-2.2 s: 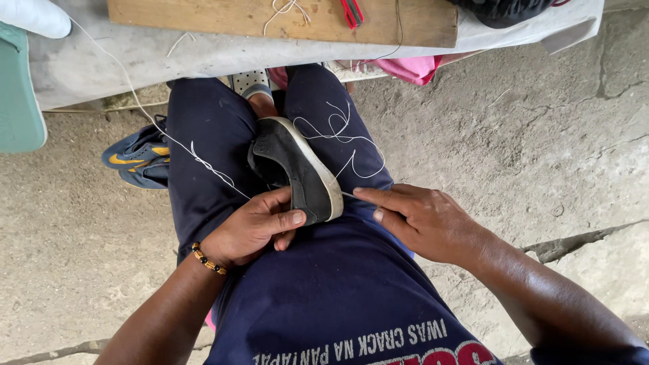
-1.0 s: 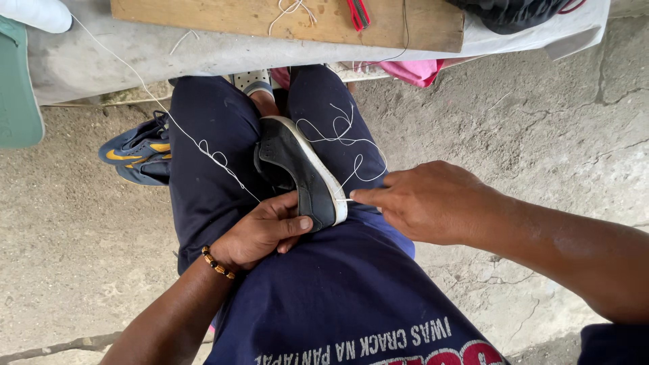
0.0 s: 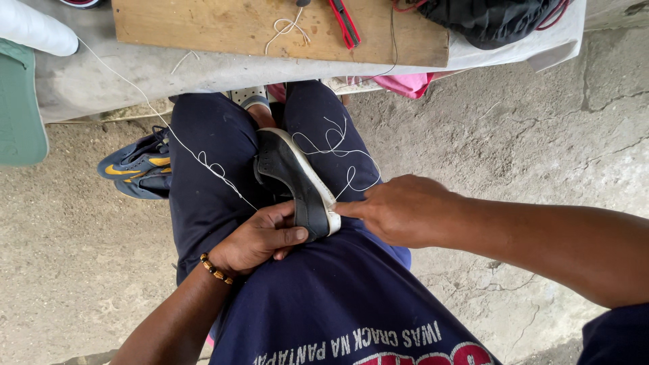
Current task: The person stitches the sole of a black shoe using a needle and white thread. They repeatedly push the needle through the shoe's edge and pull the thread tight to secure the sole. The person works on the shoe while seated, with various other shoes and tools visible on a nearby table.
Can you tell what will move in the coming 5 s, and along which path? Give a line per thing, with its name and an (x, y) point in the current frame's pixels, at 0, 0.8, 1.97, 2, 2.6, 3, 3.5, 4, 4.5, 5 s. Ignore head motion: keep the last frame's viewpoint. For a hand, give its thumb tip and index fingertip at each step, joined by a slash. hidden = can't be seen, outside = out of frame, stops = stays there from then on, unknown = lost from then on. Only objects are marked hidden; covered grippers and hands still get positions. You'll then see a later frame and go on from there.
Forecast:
stitching awl with dark wooden handle: (351, 210) (355, 190) (371, 195) (379, 192) (364, 196) (359, 203) (359, 202) (369, 202) (479, 200) (378, 234)
white thread: (213, 167) (203, 161) (211, 159) (211, 158) (221, 152) (214, 148) (211, 151) (211, 152) (211, 151) (203, 154)
left hand: (305, 235)/(320, 214) (254, 207)/(271, 205) (301, 214)/(315, 207) (301, 214)/(313, 207) (293, 204)/(283, 216) (240, 196)/(225, 203) (256, 205)/(255, 192) (277, 209)/(276, 204) (285, 214)/(279, 213) (288, 206)/(296, 196)
right hand: (371, 215)/(334, 211) (351, 210)/(350, 203) (341, 211)/(368, 200) (341, 210)/(372, 198) (335, 221)/(355, 214) (344, 212)/(344, 202) (358, 202)/(343, 199) (374, 204)/(359, 208) (544, 141)/(537, 92) (391, 203)/(392, 226)

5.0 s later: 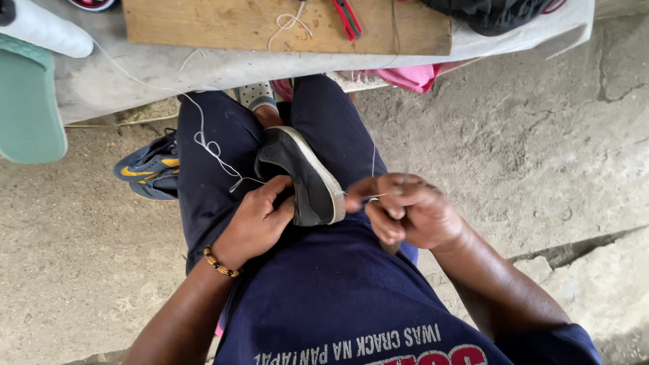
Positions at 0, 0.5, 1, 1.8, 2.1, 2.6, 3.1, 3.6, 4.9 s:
stitching awl with dark wooden handle: (382, 223) (358, 192) (358, 194) (371, 192) (376, 197) (377, 202) (374, 200) (367, 194) (358, 196)
white thread: (211, 148) (226, 144) (231, 145) stops
left hand: (295, 200)/(303, 190) (295, 200)/(296, 198) (266, 198)/(245, 218) (306, 201)/(320, 196) (313, 207)/(326, 193) (310, 209)/(325, 193) (309, 207)/(326, 191) (315, 209)/(331, 190) (311, 210)/(325, 191)
right hand: (394, 192)/(397, 215) (315, 217)/(354, 198) (314, 216)/(354, 204) (353, 205)/(350, 189) (374, 204)/(363, 192) (387, 209)/(365, 189) (389, 209)/(363, 192) (388, 196)/(352, 191) (375, 202)/(342, 196)

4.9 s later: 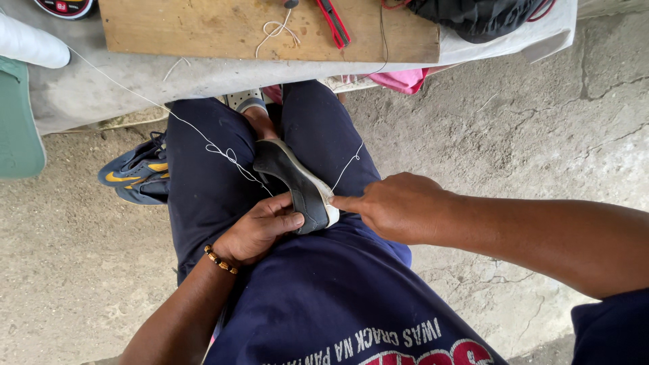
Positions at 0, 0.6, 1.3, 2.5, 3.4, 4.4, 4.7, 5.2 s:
black shoe with white sole: (298, 187) (301, 182) (301, 183) (298, 186) (298, 186) (298, 186) (295, 182) (281, 181)
stitching awl with dark wooden handle: (350, 205) (354, 189) (369, 191) (370, 180) (449, 206) (374, 196) (399, 185) (339, 188)
white thread: (225, 154) (225, 153) (227, 165) (194, 169) (211, 187) (186, 183) (228, 173) (201, 151)
left hand: (303, 218)/(317, 198) (251, 202)/(254, 195) (312, 203)/(322, 195) (211, 194)/(197, 181) (237, 230)/(228, 248) (265, 213)/(248, 201) (301, 218)/(300, 222) (286, 209)/(290, 212)
right hand: (367, 211)/(334, 204) (362, 200)/(351, 194) (339, 206)/(362, 195) (358, 187)/(344, 185) (482, 164)/(455, 165) (365, 183)/(359, 172) (385, 191)/(381, 160) (324, 199)/(331, 189)

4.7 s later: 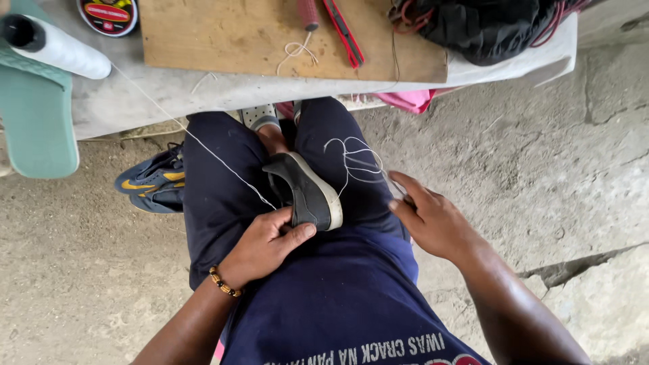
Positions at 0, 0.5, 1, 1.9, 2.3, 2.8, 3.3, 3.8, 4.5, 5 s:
black shoe with white sole: (306, 192) (293, 191) (282, 195) (279, 191) (276, 178) (278, 171) (278, 184) (278, 184) (278, 184) (274, 179)
stitching awl with dark wooden handle: (407, 198) (348, 199) (313, 196) (317, 197) (340, 187) (306, 164) (245, 147) (221, 112) (257, 48) (260, 41)
white thread: (243, 180) outside stops
left hand: (311, 226)/(310, 231) (297, 217)/(300, 220) (271, 222)/(284, 216) (275, 214)/(288, 210) (269, 192)/(275, 196) (240, 172)/(231, 158) (230, 123)/(260, 131) (226, 103)/(242, 113) (217, 121)/(212, 95) (229, 148)/(226, 129)
right hand: (392, 203)/(389, 174) (333, 209)/(340, 200) (301, 208)/(313, 209) (295, 206)/(300, 188) (333, 195)/(331, 175) (295, 172)/(288, 143) (264, 162)/(265, 143) (296, 113)/(296, 108) (258, 70)/(260, 50) (260, 53)/(257, 42)

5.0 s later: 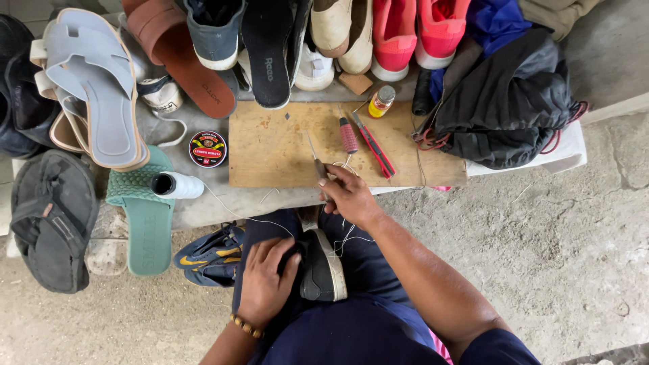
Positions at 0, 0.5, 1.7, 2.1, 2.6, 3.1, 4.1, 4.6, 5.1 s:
black shoe with white sole: (321, 266) (323, 259) (319, 250) stops
stitching awl with dark wooden handle: (320, 170) (336, 190) (323, 166) (324, 165) stops
left hand: (296, 257)/(294, 240) (326, 285)/(326, 278) (325, 275)/(328, 270) (326, 275)/(329, 267) stops
right hand: (321, 181)/(317, 169) (348, 199)/(332, 179) (320, 171)/(316, 160) (321, 170)/(318, 159) (323, 168)/(318, 158) stops

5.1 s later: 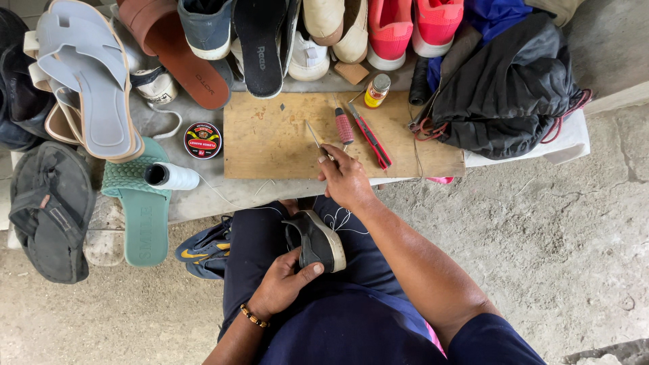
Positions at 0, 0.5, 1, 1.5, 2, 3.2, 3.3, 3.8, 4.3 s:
black shoe with white sole: (316, 241) (315, 238) (323, 249) (322, 253) stops
stitching awl with dark wooden handle: (324, 154) (345, 174) (387, 274) (382, 271) (379, 269) (375, 270) (374, 270) (367, 267) (359, 268)
left hand: (321, 265)/(326, 256) (324, 248)/(321, 251) (318, 258)/(326, 260) (328, 268)/(336, 260) (325, 270)/(334, 259) (324, 274)/(332, 268) (325, 274)/(334, 268) (326, 277)/(334, 269) (325, 280)/(332, 272)
right hand: (322, 156)/(317, 149) (345, 177)/(341, 164) (385, 288)/(376, 270) (384, 278)/(367, 258) (385, 276)/(366, 258) (386, 278)/(363, 261) (386, 279)/(363, 263) (386, 276)/(360, 268) (376, 275)/(349, 266)

